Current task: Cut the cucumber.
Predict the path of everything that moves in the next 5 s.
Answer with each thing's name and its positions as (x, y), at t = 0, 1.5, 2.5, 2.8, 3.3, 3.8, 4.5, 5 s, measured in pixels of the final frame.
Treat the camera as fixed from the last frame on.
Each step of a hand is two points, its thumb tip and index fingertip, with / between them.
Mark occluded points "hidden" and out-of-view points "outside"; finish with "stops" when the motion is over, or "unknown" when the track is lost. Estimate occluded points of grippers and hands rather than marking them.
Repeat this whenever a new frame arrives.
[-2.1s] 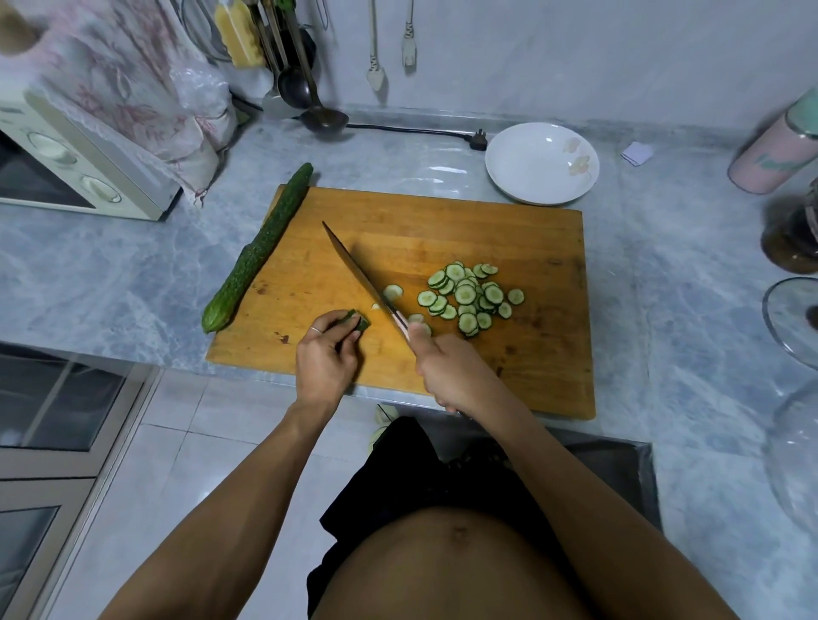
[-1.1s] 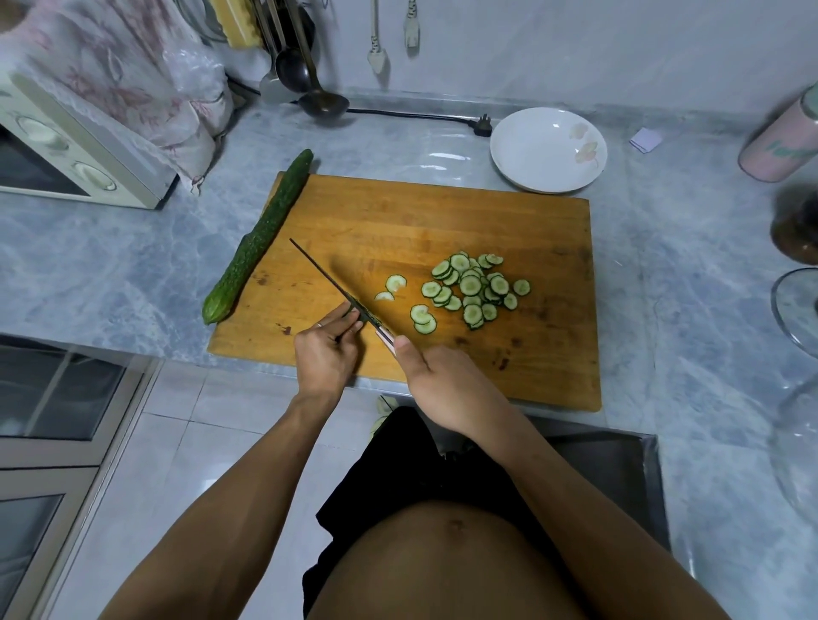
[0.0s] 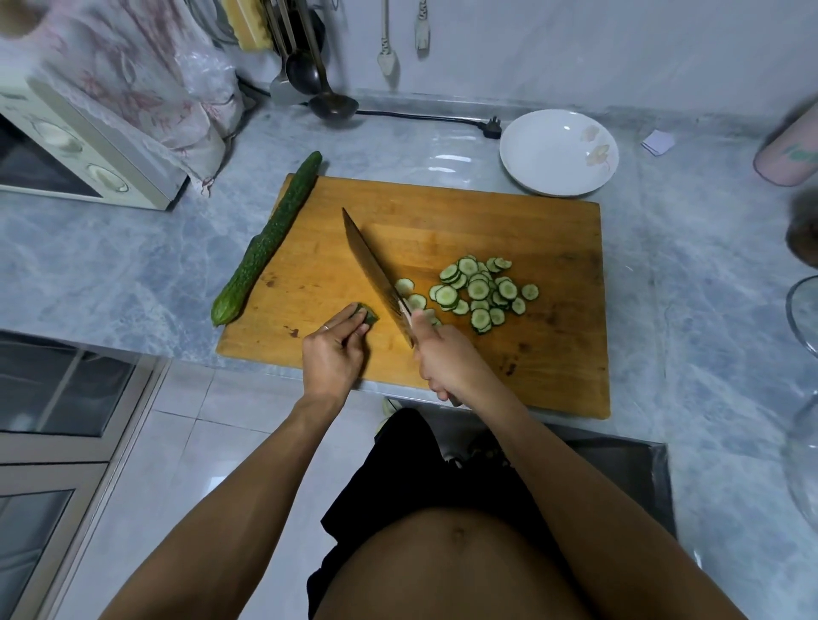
cleaver knife: (381, 280) (450, 332) (458, 329) (459, 330) (465, 337) (431, 293) (477, 275) (409, 291)
short cucumber end piece: (364, 316) (350, 322) hidden hidden hidden (358, 314) (367, 313) (394, 308)
pile of cucumber slices: (482, 290) (482, 290) (482, 290) (482, 290) (482, 290) (487, 293) (508, 278) (497, 283)
left hand: (357, 329)/(361, 314) (483, 297)/(482, 290) (405, 297)/(437, 290) (402, 282)/(438, 271) (406, 285)/(437, 258) (358, 322)/(352, 300) (365, 321)/(359, 302) (390, 324)/(394, 308)
right hand: (412, 304)/(415, 360) (485, 365)/(519, 365) (487, 366)/(526, 369) (490, 374)/(520, 371) (500, 381)/(528, 394) (470, 323)/(460, 375) (510, 293)/(505, 352) (459, 335)/(481, 388)

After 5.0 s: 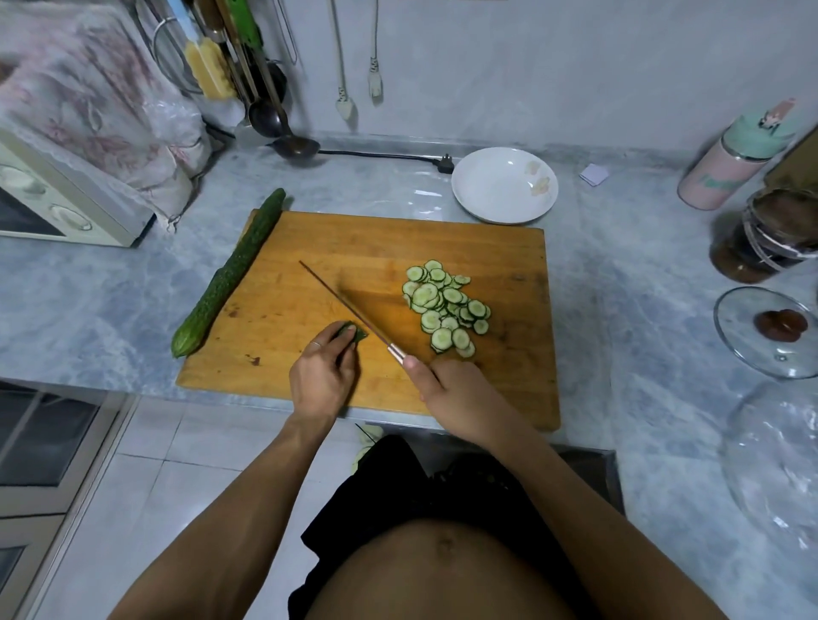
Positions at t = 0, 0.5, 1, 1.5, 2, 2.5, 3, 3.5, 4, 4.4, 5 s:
cleaver knife: (358, 314) (354, 328) (345, 311) (345, 302) (351, 321) (349, 321) (338, 309) (352, 309) (338, 317) (333, 307) (339, 306)
right hand: (405, 353)/(431, 404) (402, 367)/(430, 416) (388, 338)/(411, 390) (385, 339)/(400, 390) (400, 355)/(423, 406) (397, 355)/(425, 408) (379, 342)/(400, 394) (399, 342)/(418, 400) (386, 352)/(414, 405) (374, 337)/(399, 388) (387, 343)/(412, 395)

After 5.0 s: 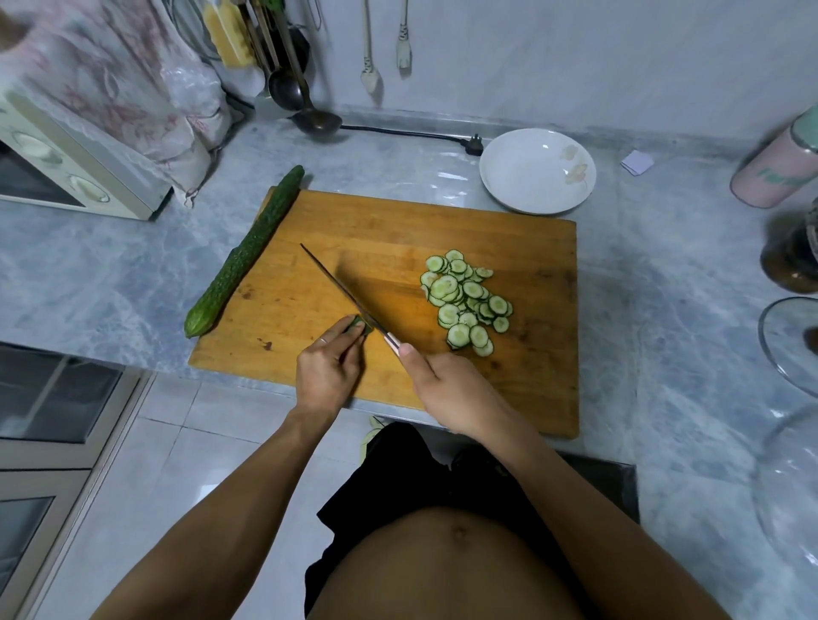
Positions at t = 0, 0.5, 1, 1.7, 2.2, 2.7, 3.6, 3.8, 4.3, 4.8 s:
cleaver knife: (353, 299) (346, 309) (336, 293) (355, 314) (347, 304) (343, 301) (342, 313) (342, 311) (330, 305) (339, 285)
right hand: (402, 341)/(425, 397) (395, 349)/(422, 407) (379, 333)/(401, 384) (405, 351)/(435, 407) (396, 337)/(426, 397) (386, 328)/(412, 381) (396, 347)/(432, 401) (395, 346)/(433, 399) (379, 339)/(410, 393) (383, 314)/(406, 371)

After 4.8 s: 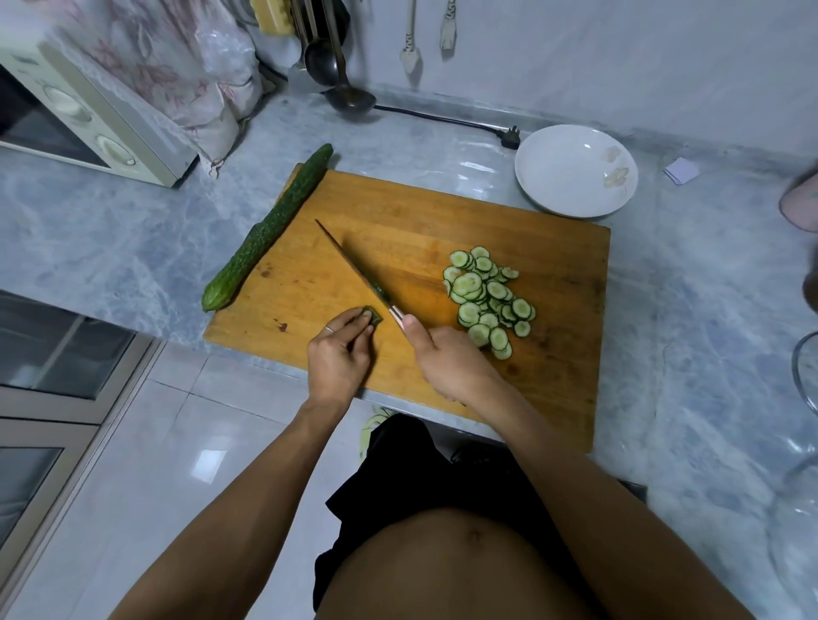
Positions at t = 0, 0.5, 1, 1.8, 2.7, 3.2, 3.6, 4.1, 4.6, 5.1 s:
cleaver knife: (363, 275) (356, 303) (347, 295) (424, 284) (464, 322) (422, 314) (458, 301) (412, 295) (402, 309) (387, 318)
short cucumber end piece: (369, 314) (366, 315) (364, 316) (364, 318) (361, 317) (359, 316) (360, 313) (383, 317) (391, 326) (392, 325)
left hand: (363, 330)/(367, 316) (357, 334)/(366, 319) (359, 340)/(371, 325) (351, 306)/(361, 292) (413, 291)/(442, 281) (372, 329)/(350, 300) (353, 317)/(354, 305) (375, 320)/(378, 309) (383, 342)/(388, 329) (386, 342)/(392, 332)
right hand: (405, 309)/(423, 368) (406, 341)/(435, 398) (393, 330)/(424, 385) (468, 338)/(492, 385) (501, 374)/(527, 404) (460, 340)/(452, 390) (495, 329)/(480, 380) (457, 344)/(459, 397) (452, 360)/(458, 410) (440, 369)/(466, 419)

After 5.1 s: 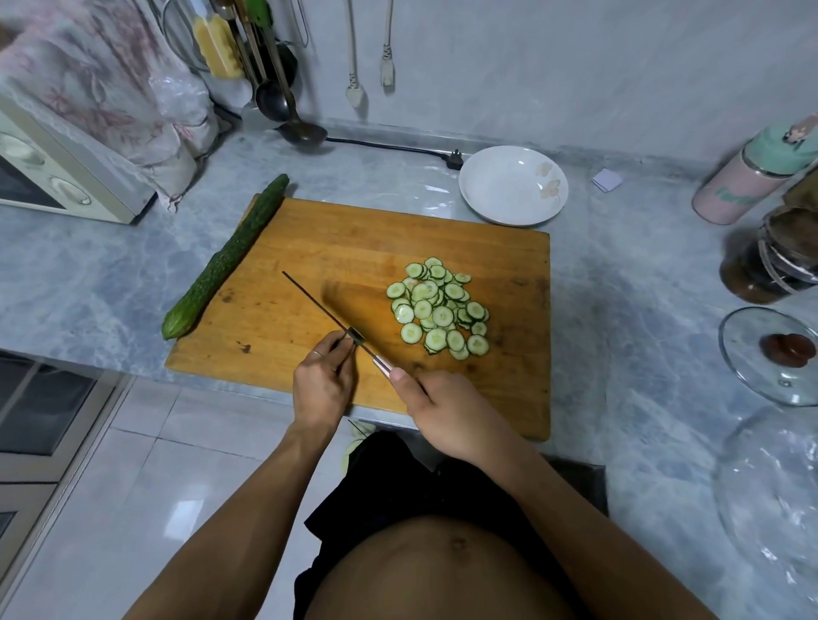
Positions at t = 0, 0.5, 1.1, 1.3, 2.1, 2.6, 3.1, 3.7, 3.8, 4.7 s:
cleaver knife: (340, 323) (344, 324) (336, 317) (329, 313) (414, 307) (413, 324) (392, 277) (331, 226) (324, 220) (321, 243)
short cucumber end piece: (353, 336) (352, 336) (350, 337) (347, 340) hidden hidden (346, 339) (284, 217) (286, 213) hidden
long whole cucumber: (227, 257) (227, 257) (227, 257) (227, 257) (227, 257) (227, 257) (227, 257) (227, 257) (227, 257) (236, 239)
left hand: (348, 352)/(354, 343) (348, 353)/(355, 344) (348, 357)/(355, 345) (350, 357)/(356, 347) (379, 296)/(400, 285) (387, 287)/(421, 273) (353, 350)/(350, 317) (283, 218)/(282, 217) (280, 214)/(281, 216) (249, 242)/(244, 221)
right hand: (394, 366)/(423, 413) (397, 365)/(430, 410) (388, 356)/(417, 401) (378, 352)/(403, 396) (452, 348)/(483, 375) (447, 362)/(473, 394) (428, 317)/(428, 370) (355, 259)/(357, 308) (350, 254)/(351, 301) (348, 277)/(349, 327)

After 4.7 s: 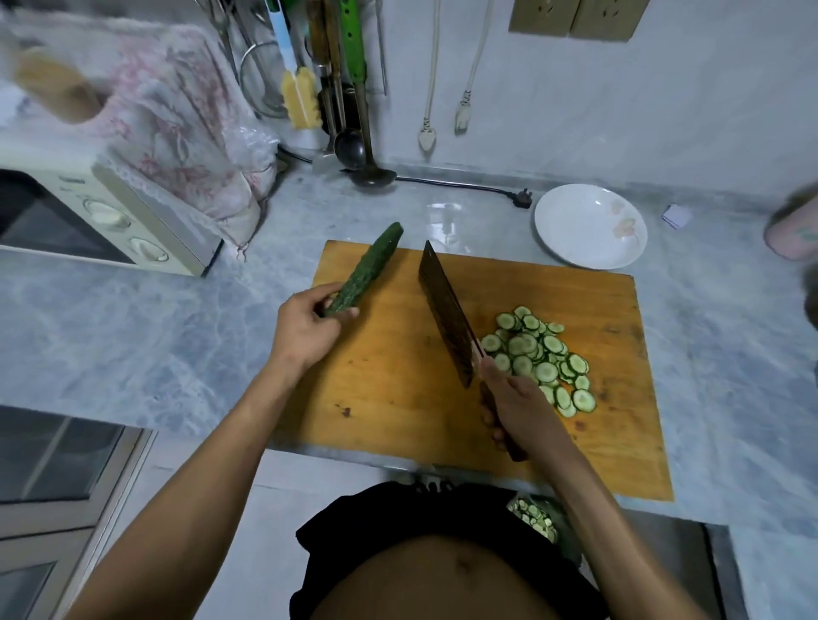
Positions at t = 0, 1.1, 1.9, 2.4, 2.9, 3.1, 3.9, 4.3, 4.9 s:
cleaver knife: (450, 316) (468, 344) (445, 333) (427, 345) (412, 324) (413, 325) (476, 290) (460, 290) (451, 338)
long whole cucumber: (339, 303) (346, 370) (324, 409) (325, 411) (327, 409) (327, 413) (370, 376) (370, 376) (346, 431)
tiny cucumber tip: hidden hidden hidden hidden (445, 331) (445, 331) (380, 296) (358, 284) (358, 288)
left hand: (355, 307)/(346, 284) (336, 361)/(343, 379) (404, 362)/(409, 348) (397, 374)/(408, 353) (396, 377)/(407, 352) (400, 372)/(409, 352) (372, 287)/(374, 279) (353, 286)/(348, 280) (426, 388)/(426, 371)
right hand: (483, 353)/(487, 405) (500, 381)/(506, 436) (481, 386)/(490, 439) (471, 394)/(484, 441) (446, 363)/(454, 415) (448, 370)/(451, 413) (516, 331)/(517, 383) (498, 328)/(507, 378) (489, 386)/(507, 429)

